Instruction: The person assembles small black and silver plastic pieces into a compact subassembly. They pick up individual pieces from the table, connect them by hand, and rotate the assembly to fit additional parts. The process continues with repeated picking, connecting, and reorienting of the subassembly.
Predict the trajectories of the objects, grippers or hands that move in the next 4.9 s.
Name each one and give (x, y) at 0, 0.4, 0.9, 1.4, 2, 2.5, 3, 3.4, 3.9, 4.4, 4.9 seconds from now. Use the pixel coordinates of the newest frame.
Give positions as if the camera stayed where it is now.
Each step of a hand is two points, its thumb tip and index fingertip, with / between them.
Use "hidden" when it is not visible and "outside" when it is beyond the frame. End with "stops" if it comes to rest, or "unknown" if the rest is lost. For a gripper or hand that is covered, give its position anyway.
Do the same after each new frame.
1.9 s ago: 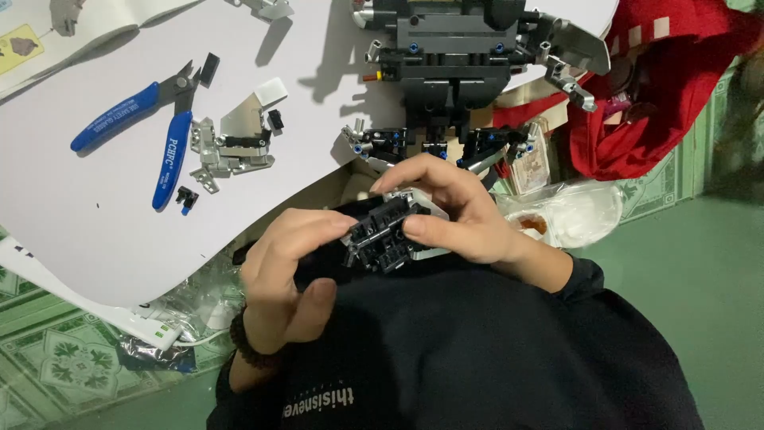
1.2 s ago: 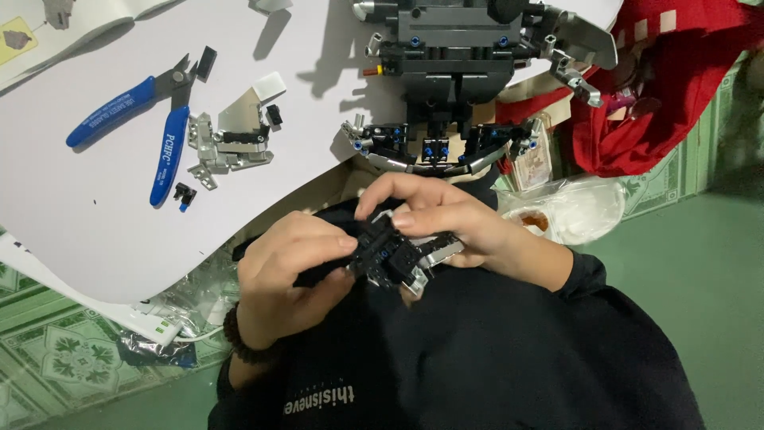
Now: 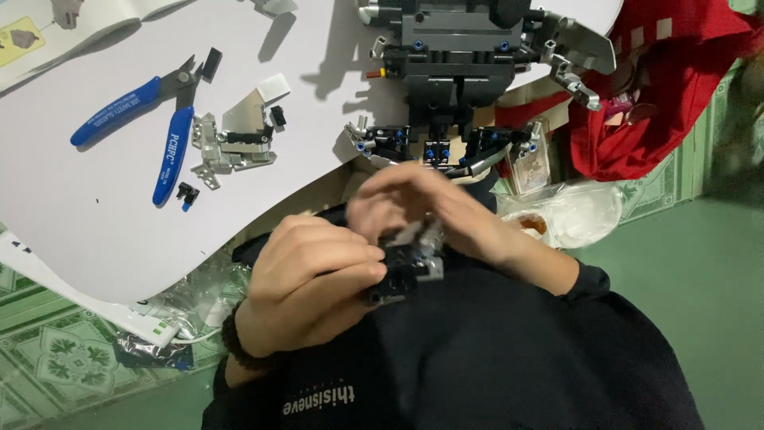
black and silver panelled subassembly: (406, 263) (394, 250) (394, 253) (402, 243) (384, 231) (388, 242) (401, 251) (405, 254) (396, 256) (388, 268) (371, 258)
left hand: (380, 293)/(385, 270) (388, 285)/(391, 258) (384, 293)/(387, 267) (409, 277)/(367, 256) (379, 247)/(357, 213) (385, 258)/(363, 228) (397, 267)/(389, 246) (400, 266)/(391, 252) (388, 266)/(380, 248) (395, 276)/(390, 250) (386, 274)/(377, 234)
right hand: (435, 200)/(367, 188) (404, 260)/(396, 254) (404, 267)/(406, 268) (412, 255)/(425, 248) (411, 237)/(408, 221) (413, 249)/(413, 233) (413, 253)/(414, 239) (410, 253)/(416, 241) (414, 261)/(419, 223) (406, 273)/(407, 256) (432, 261)/(436, 212)

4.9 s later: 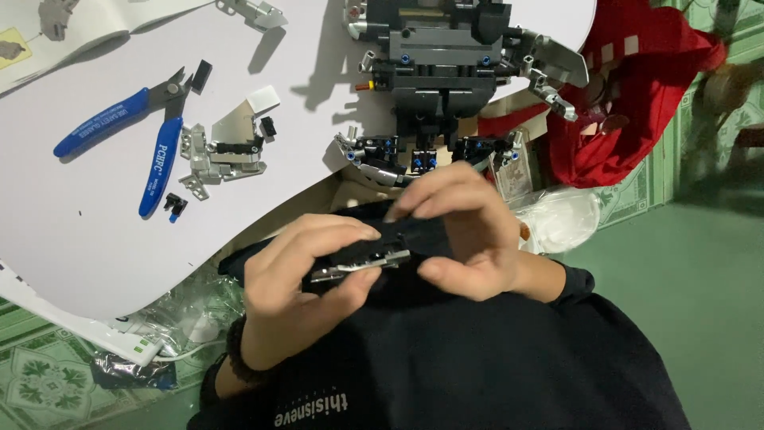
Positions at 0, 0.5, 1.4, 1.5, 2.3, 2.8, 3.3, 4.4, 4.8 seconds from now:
black and silver panelled subassembly: (362, 259) (384, 251) (389, 252) (389, 252) (359, 232) (369, 235) (378, 239) (389, 242) (397, 236)
flat black rectangular tile: (201, 76) (201, 76) (201, 76) (201, 76) (201, 76) (201, 76) (201, 76) (214, 61) (333, 224)
left hand: (377, 275)/(367, 235) (381, 253)/(361, 252) (378, 269)/(365, 258) (381, 271)/(362, 258) (361, 249)/(359, 211) (349, 230)/(358, 210) (351, 253)/(354, 215) (220, 73)/(209, 66) (339, 250)/(357, 234)
right hand: (421, 261)/(423, 213) (404, 252)/(434, 200) (410, 262)/(455, 251) (411, 259)/(454, 243) (386, 235)/(373, 195) (383, 227)/(368, 196) (392, 223)/(372, 195) (398, 233)/(375, 219) (410, 237)/(387, 219)

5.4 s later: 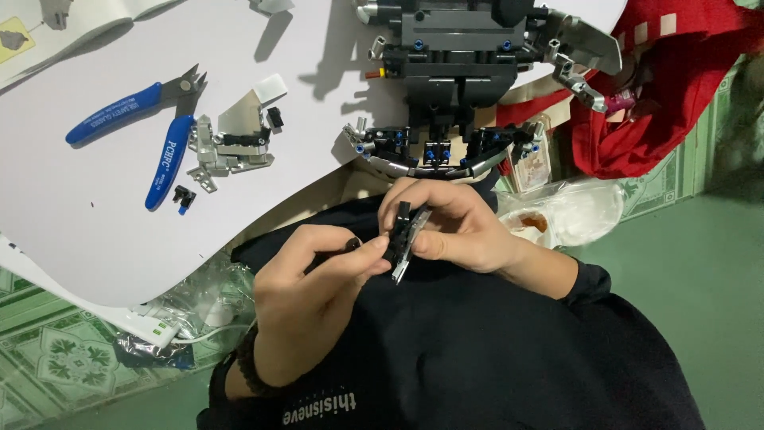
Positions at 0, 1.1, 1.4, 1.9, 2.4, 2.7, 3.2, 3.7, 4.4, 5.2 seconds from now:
black and silver panelled subassembly: (406, 238) (413, 237) (410, 236) (394, 242) (387, 244) (386, 238) (406, 242) (403, 239) (394, 199) (399, 199)
flat black rectangular tile: (352, 245) (331, 233) (367, 258) (184, 175) (184, 161) (184, 164) stops
small black connector piece: (275, 117) (275, 117) (275, 117) (275, 117) (275, 117) (275, 117) (319, 197) (353, 245) (323, 206) (355, 198)
left hand: (377, 264)/(383, 245) (342, 250)/(321, 200) (384, 277)/(370, 240) (185, 186)/(169, 167) (179, 180)/(175, 169) (270, 141)/(250, 108) (331, 214)/(306, 181) (375, 265)/(353, 234) (331, 212)/(313, 200) (357, 209)/(353, 195)
right hand: (412, 245)/(396, 224) (430, 230)/(404, 211) (428, 230)/(401, 210) (411, 240)/(380, 217) (396, 245)/(374, 211) (396, 255)/(366, 198) (425, 232)/(373, 212) (405, 225)/(373, 247) (416, 260)/(395, 255) (391, 229)/(409, 232)

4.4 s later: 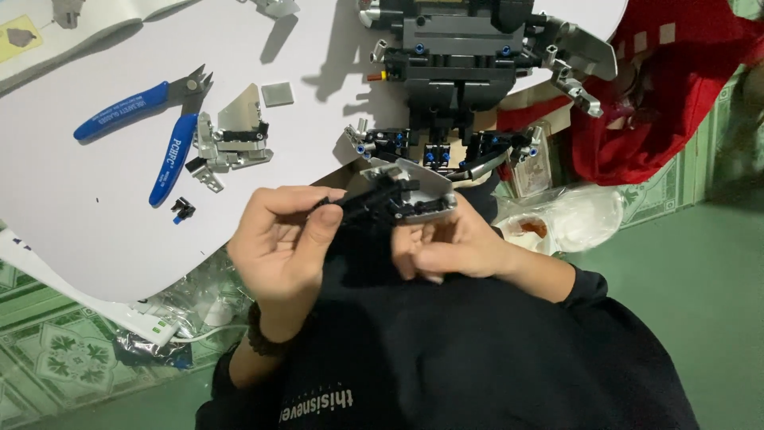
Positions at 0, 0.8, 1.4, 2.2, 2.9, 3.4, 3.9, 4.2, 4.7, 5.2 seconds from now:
black and silver panelled subassembly: (398, 198) (402, 199) (397, 212) (393, 213) (398, 211) (390, 211) (385, 226) (387, 222) (413, 224) (407, 253)
small black connector piece: (328, 205) (359, 198) (354, 206) hidden hidden hidden hidden hidden hidden hidden
left hand: (336, 211)/(320, 199) (361, 207)/(358, 194) (349, 216)/(352, 202) (390, 227)/(377, 222) (369, 228)/(382, 197) (383, 220)/(383, 197) (372, 213)/(374, 201) (376, 216)/(376, 200) (388, 234)/(380, 213) (401, 256)/(390, 238)
right hand: (419, 258)/(399, 254) (395, 229)/(412, 231) (376, 235)/(383, 200) (386, 223)/(386, 201) (404, 221)/(405, 211) (398, 211)/(399, 199) (396, 221)/(384, 204) (399, 219)/(390, 201) (398, 252)/(403, 208) (405, 264)/(404, 240)

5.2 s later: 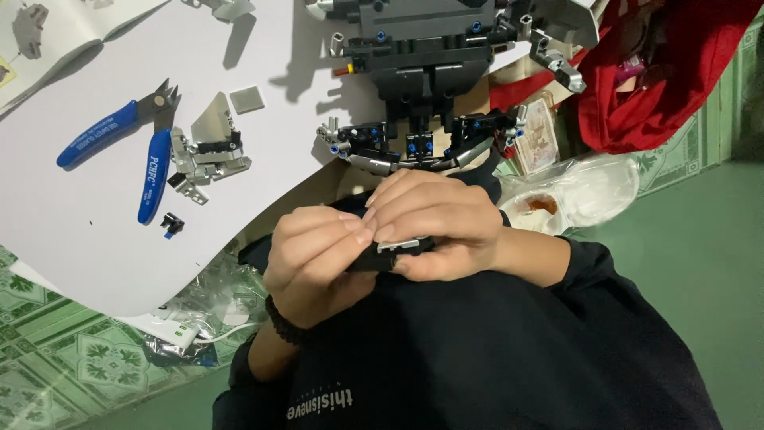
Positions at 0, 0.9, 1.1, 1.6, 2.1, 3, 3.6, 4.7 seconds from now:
black and silver panelled subassembly: (389, 251) (385, 239) (386, 235) (399, 235) (402, 241) (406, 256) (404, 249) (403, 225)
left hand: (387, 253)/(370, 236) (377, 244)/(369, 248) (377, 239)/(374, 251) (368, 241)/(357, 213) (351, 230)/(352, 208) (370, 246)/(367, 254) (367, 229)/(362, 231) (363, 264)/(368, 232)
right hand: (389, 262)/(383, 238) (400, 261)/(394, 258) (398, 248)/(395, 250) (399, 252)/(381, 216) (396, 251)/(390, 221) (398, 269)/(389, 257) (404, 260)/(381, 242) (395, 242)/(399, 222)

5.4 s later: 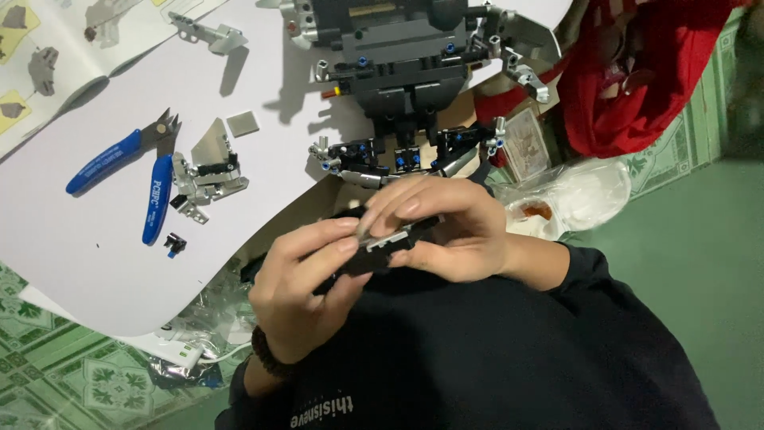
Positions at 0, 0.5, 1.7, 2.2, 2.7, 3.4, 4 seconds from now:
black and silver panelled subassembly: (384, 242) (373, 247) (388, 240) (393, 239) (357, 227) (416, 179) (394, 189)
left hand: (371, 263)/(350, 245) (396, 300)/(351, 250) (409, 294)/(378, 265) (401, 299)/(376, 266) (365, 280)/(323, 270) (168, 234)/(152, 211) (248, 141)/(236, 141)
right hand: (391, 261)/(407, 213) (388, 255)/(391, 256) (379, 259)/(386, 276) (380, 268)/(392, 281) (414, 277)/(436, 207) (432, 211)/(430, 128) (403, 223)/(412, 111)

